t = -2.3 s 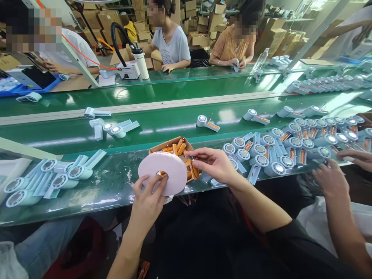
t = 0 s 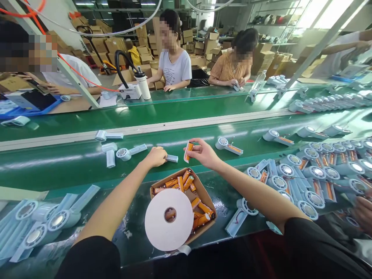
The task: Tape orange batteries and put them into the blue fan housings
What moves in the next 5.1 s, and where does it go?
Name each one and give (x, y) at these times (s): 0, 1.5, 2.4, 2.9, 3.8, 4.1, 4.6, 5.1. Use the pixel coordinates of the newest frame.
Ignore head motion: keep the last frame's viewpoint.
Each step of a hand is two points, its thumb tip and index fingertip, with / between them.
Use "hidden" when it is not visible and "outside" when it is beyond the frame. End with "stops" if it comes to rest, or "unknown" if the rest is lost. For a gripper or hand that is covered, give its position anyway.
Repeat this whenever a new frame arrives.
white tape roll: (169, 218) (169, 218) (118, 217) (156, 220) (190, 232) (169, 215) stops
blue fan housing: (164, 157) (195, 155) stops
blue fan housing: (130, 153) (130, 153) (130, 153) (130, 153) (130, 153) (130, 153) (165, 160) (168, 159)
orange battery: (188, 151) (203, 157) stops
orange battery: hidden hidden (183, 211) (194, 211) (249, 190) (254, 184) (241, 173) (203, 167)
left hand: (173, 156)/(170, 153) (177, 188)/(178, 166) (137, 234)/(120, 213) (152, 246)/(159, 223) (189, 253)/(193, 229) (166, 179)/(165, 175) (166, 163)/(164, 163) (173, 152)/(169, 153)
right hand: (185, 153)/(187, 144) (197, 179)/(206, 184) (185, 211)/(187, 206) (190, 196)/(196, 187) (236, 172)/(240, 165) (244, 173)/(249, 159) (237, 170)/(240, 159) (177, 162)/(172, 157)

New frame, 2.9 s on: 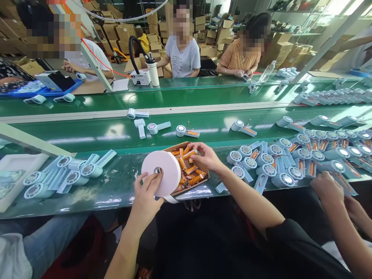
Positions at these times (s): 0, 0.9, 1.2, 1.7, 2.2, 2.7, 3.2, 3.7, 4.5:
white tape roll: (160, 173) (186, 183) (171, 172) (171, 172) (171, 172) (171, 172) (166, 175) (132, 167) (178, 173)
blue fan housing: (158, 127) (158, 127) (158, 127) (170, 132) (172, 132) (177, 131) (213, 127) stops
orange battery: (189, 154) (227, 139) (235, 140) (229, 137) (203, 136) (183, 134) (217, 129) stops
left hand: (157, 191)/(163, 175) (184, 199)/(189, 182) (170, 148)/(169, 147) (170, 140)/(168, 140) (177, 131)/(174, 133) (177, 135)/(176, 131) (165, 196)/(169, 176) (153, 183)/(138, 170) (172, 190)/(179, 177)
right hand: (188, 156)/(193, 153) (226, 138)/(231, 136) (233, 140)/(239, 132) (228, 138)/(232, 132) (179, 139)/(176, 135) (190, 135)/(185, 133) (203, 179)/(198, 177) (193, 206)/(187, 195) (219, 160)/(210, 158)

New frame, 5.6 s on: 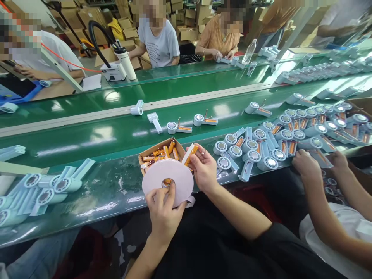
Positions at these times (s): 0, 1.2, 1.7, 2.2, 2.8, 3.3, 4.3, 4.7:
white tape roll: (168, 183) (179, 180) (155, 170) stops
blue fan housing: (155, 122) (155, 122) (155, 122) (170, 103) (149, 126) (156, 127) (160, 122) (161, 127)
orange battery: (190, 155) (216, 150) (249, 150) (260, 147) (161, 116) (161, 117) (166, 125) (169, 130)
left hand: (179, 195)/(175, 181) (182, 194)/(185, 180) (152, 143)/(154, 141) (170, 117)/(168, 112) (150, 137)/(154, 133) (162, 135)/(161, 132) (162, 141)/(163, 135) (158, 189)/(160, 171)
right hand: (192, 149)/(194, 141) (206, 149)/(212, 135) (241, 157)/(246, 148) (259, 157)/(265, 151) (165, 128)/(163, 116) (166, 126)/(162, 118) (167, 131)/(165, 130) (170, 164)/(184, 167)

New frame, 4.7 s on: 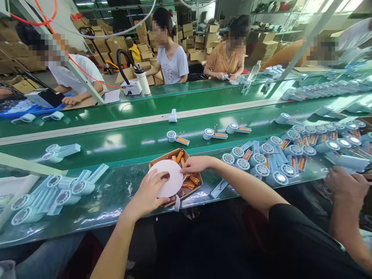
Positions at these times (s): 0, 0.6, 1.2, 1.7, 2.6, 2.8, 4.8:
white tape roll: (166, 177) (167, 200) (153, 197) (157, 192) (173, 197) (173, 195) (166, 178)
blue fan housing: (173, 116) (173, 116) (173, 116) (173, 116) (173, 116) (173, 116) (184, 112)
orange battery: hidden hidden (181, 162) (191, 158) (210, 174) (200, 181) (255, 175)
left hand: (166, 199)/(169, 180) (171, 223)/(169, 201) (161, 218)/(153, 201) (165, 212)/(159, 194) (177, 217)/(177, 199) (177, 214)/(177, 198) (186, 122)/(183, 118)
right hand: (180, 173)/(192, 178) (190, 180)/(194, 182) (178, 157)/(177, 159) (193, 165)/(187, 145) (201, 175)/(206, 170) (195, 183)/(199, 182) (253, 178)/(259, 167)

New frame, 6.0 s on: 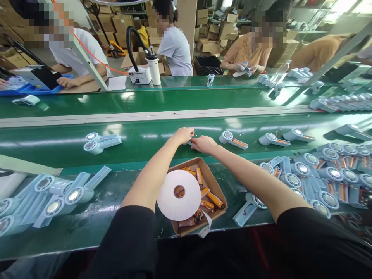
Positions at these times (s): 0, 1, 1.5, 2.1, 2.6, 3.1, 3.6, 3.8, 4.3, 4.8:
blue fan housing: (190, 142) (201, 140) (203, 140) (208, 140) (211, 140) (213, 141) (216, 139) (218, 139) (220, 139) (227, 135)
orange battery: (194, 143) (204, 138) (205, 139) (218, 142) (214, 136) (219, 137) (225, 137) (227, 137) (225, 140) (231, 135)
left hand: (195, 138)/(191, 136) (199, 137)/(196, 135) (203, 137)/(201, 135) (207, 136)/(204, 134) (210, 137)/(208, 134) (215, 137)/(212, 135) (218, 137)/(215, 134) (219, 137)/(216, 134) (222, 136)/(219, 133) (223, 135)/(219, 132)
right hand: (192, 147)/(190, 143) (201, 136)/(197, 135) (201, 143)/(200, 144) (214, 141)/(211, 140) (212, 140)/(212, 137) (216, 139)/(214, 141) (222, 138)/(218, 139) (224, 139)/(221, 139) (221, 143)/(216, 139) (225, 141)/(219, 133)

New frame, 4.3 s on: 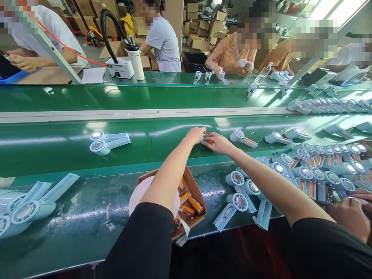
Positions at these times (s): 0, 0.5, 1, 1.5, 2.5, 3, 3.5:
white tape roll: (142, 195) (142, 195) (142, 195) (157, 195) (136, 221) (150, 226) (151, 230)
blue fan housing: (203, 141) (207, 138) (210, 136) (227, 148) stops
orange battery: (208, 142) (211, 137) (220, 143) (235, 152) stops
orange battery: hidden hidden hidden hidden (193, 189) (198, 230) (192, 224)
left hand: (207, 137)/(204, 134) (208, 136)/(205, 133) (209, 135)/(208, 133) (153, 228)/(161, 200) (136, 241)/(139, 230) (145, 247)/(155, 237) (139, 252)/(162, 236)
right hand: (206, 144)/(201, 140) (210, 142)/(204, 134) (208, 142)/(208, 142) (189, 177)/(198, 182) (185, 193)/(182, 172) (196, 245)/(174, 203) (189, 248)/(176, 218)

